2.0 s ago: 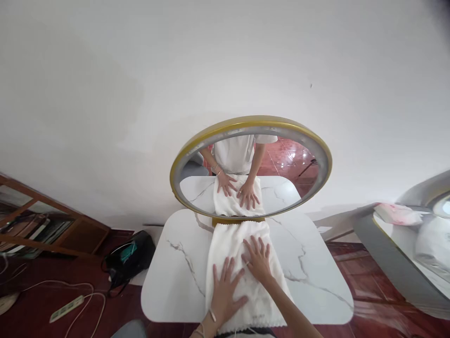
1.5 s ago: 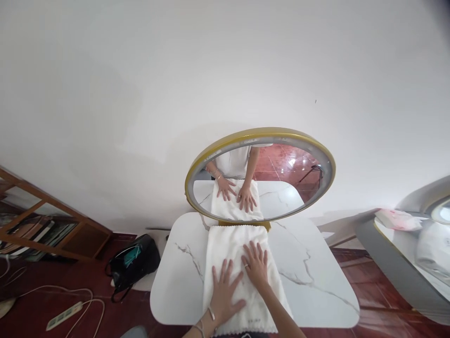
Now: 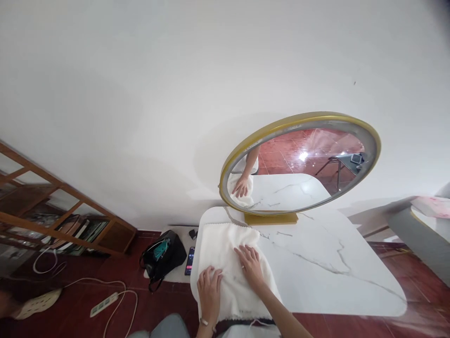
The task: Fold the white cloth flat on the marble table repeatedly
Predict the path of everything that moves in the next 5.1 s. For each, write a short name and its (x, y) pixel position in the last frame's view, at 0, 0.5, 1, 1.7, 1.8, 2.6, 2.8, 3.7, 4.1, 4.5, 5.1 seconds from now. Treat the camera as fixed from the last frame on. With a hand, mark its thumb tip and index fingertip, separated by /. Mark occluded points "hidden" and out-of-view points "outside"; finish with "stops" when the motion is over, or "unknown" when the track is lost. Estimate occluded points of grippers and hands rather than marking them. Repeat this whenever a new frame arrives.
white cloth: (233, 272) (225, 245) (222, 232) (225, 258) (223, 252) (223, 236) (223, 248) (261, 275) (261, 267) (253, 239) (246, 186)
left hand: (219, 276)/(221, 271) (211, 247)/(213, 244) (213, 229)/(215, 225) (214, 274)/(212, 257) (214, 267)/(212, 251) (215, 244)/(214, 232) (217, 259)/(215, 245) (245, 269)/(248, 266) (244, 243)/(241, 238) (230, 233)/(226, 229) (224, 187)/(215, 178)
right hand: (248, 263)/(235, 249) (235, 236)/(226, 226) (235, 220)/(227, 209) (226, 245)/(227, 235) (226, 237)/(225, 227) (228, 222)/(226, 215) (230, 235)/(226, 228) (270, 256)/(264, 253) (275, 252)/(277, 244) (270, 234)/(264, 227) (240, 191)/(234, 180)

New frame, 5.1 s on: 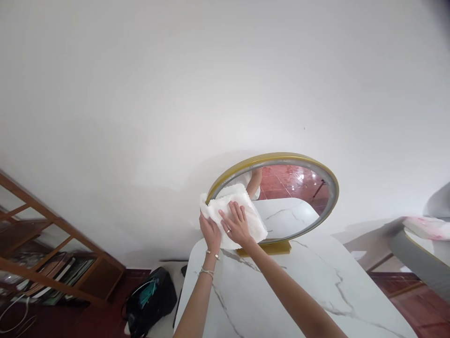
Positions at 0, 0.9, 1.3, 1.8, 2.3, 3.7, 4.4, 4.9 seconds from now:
white cloth: (232, 214) (235, 193) (274, 181) (306, 187) (276, 192) (291, 231) (296, 213) (285, 199)
left hand: (212, 217)/(203, 207) (221, 180)/(219, 171) (285, 161)/(287, 148) unknown
right hand: (227, 220)/(220, 209) (241, 180)/(231, 175) (300, 169)/(294, 161) (323, 173)/(321, 167) (289, 186)/(282, 183) (303, 234)/(299, 228) (304, 207)/(310, 206) (304, 186)/(298, 183)

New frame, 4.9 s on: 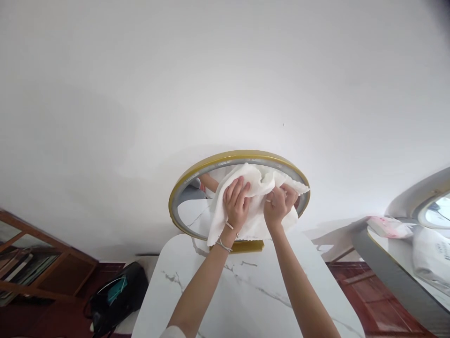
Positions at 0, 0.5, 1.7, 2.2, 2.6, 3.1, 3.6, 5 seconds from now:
white cloth: (255, 202) (242, 237) (208, 196) (200, 227) (220, 250) (253, 246) (281, 270) (297, 264)
left hand: (246, 192)/(249, 182) (234, 232)/(239, 230) (178, 192)/(182, 181) (173, 223)/(167, 218) (202, 245)/(204, 243) (235, 247)/(238, 243) (261, 278)/(267, 272) (278, 251)/(277, 237)
right hand: (275, 189)/(270, 185) (256, 233)/(251, 224) (214, 179)/(203, 176) (191, 225)/(187, 225) (224, 230)/(228, 235) (253, 242)/(248, 242) (293, 273)/(280, 263) (300, 251)/(300, 240)

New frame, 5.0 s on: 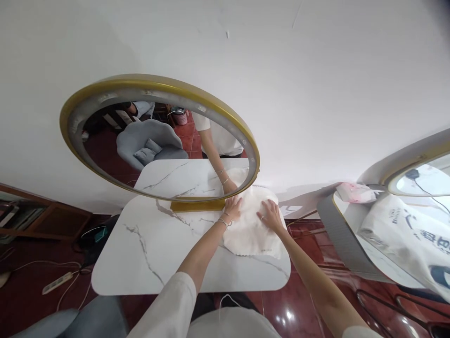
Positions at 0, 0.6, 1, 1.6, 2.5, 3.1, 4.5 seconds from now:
white cloth: (253, 223) (252, 226) (253, 236) (254, 259) (248, 240) (241, 251) (206, 251)
left hand: (238, 212)/(241, 200) (244, 204)/(240, 195) (249, 224)/(245, 210) (256, 287)/(254, 251) (249, 265)/(245, 243) (232, 278)/(234, 258) (196, 271)/(196, 254)
right hand: (258, 212)/(262, 203) (256, 201)/(257, 192) (253, 219)/(253, 208) (261, 239)/(259, 233) (250, 222)/(252, 218) (240, 235)/(244, 219) (210, 230)/(209, 222)

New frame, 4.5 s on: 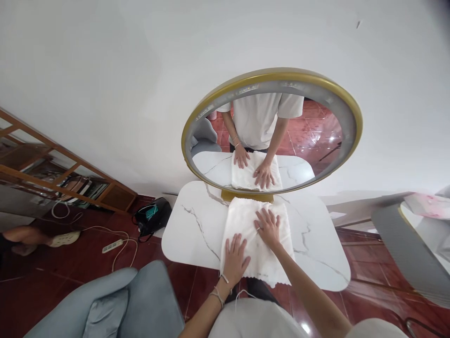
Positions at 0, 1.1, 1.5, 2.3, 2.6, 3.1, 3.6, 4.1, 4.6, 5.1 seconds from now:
white cloth: (255, 239) (198, 219) (198, 207) (195, 238) (198, 220) (197, 211) (199, 240) (213, 250) (235, 259) (253, 253)
left hand: (247, 256)/(247, 240) (185, 228)/(190, 220) (187, 211)/(191, 205) (185, 233)/(186, 222) (192, 206)/(192, 197) (192, 198)/(190, 190) (178, 224)/(172, 221) (201, 244)/(215, 238) (207, 265)/(208, 266) (220, 228)/(218, 224)
right hand: (257, 221)/(255, 213) (204, 208)/(203, 199) (205, 192)/(203, 184) (201, 234)/(196, 224) (202, 218)/(202, 207) (202, 205)/(203, 197) (206, 239)/(203, 228) (216, 239)/(207, 214) (266, 256)/(254, 252) (293, 245)/(289, 240)

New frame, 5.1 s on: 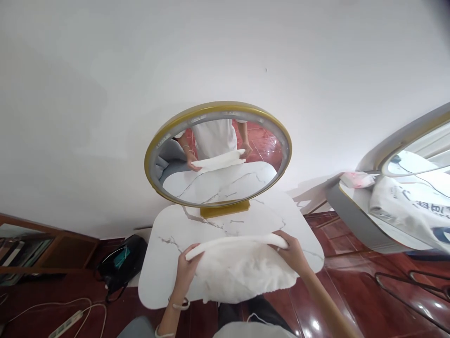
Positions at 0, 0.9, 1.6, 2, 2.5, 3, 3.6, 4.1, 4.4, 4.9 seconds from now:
white cloth: (240, 265) (193, 204) (196, 204) (184, 194) (167, 170) (192, 158) (215, 144) (221, 148) (249, 143) (258, 174)
left hand: (204, 250)/(202, 246) (159, 203)/(157, 204) (166, 197)/(167, 197) (155, 186)/(153, 186) (150, 160)/(118, 153) (181, 150)/(169, 137) (205, 122)/(189, 109) (199, 140)/(182, 127) (243, 145)/(233, 126) (252, 180)/(255, 177)
right hand: (273, 243)/(269, 240) (223, 191)/(230, 189) (193, 203)/(202, 190) (194, 194)/(195, 185) (179, 163)/(158, 151) (205, 146)/(192, 131) (230, 131)/(222, 115) (248, 132)/(236, 120) (276, 131)/(271, 117) (280, 170)/(283, 158)

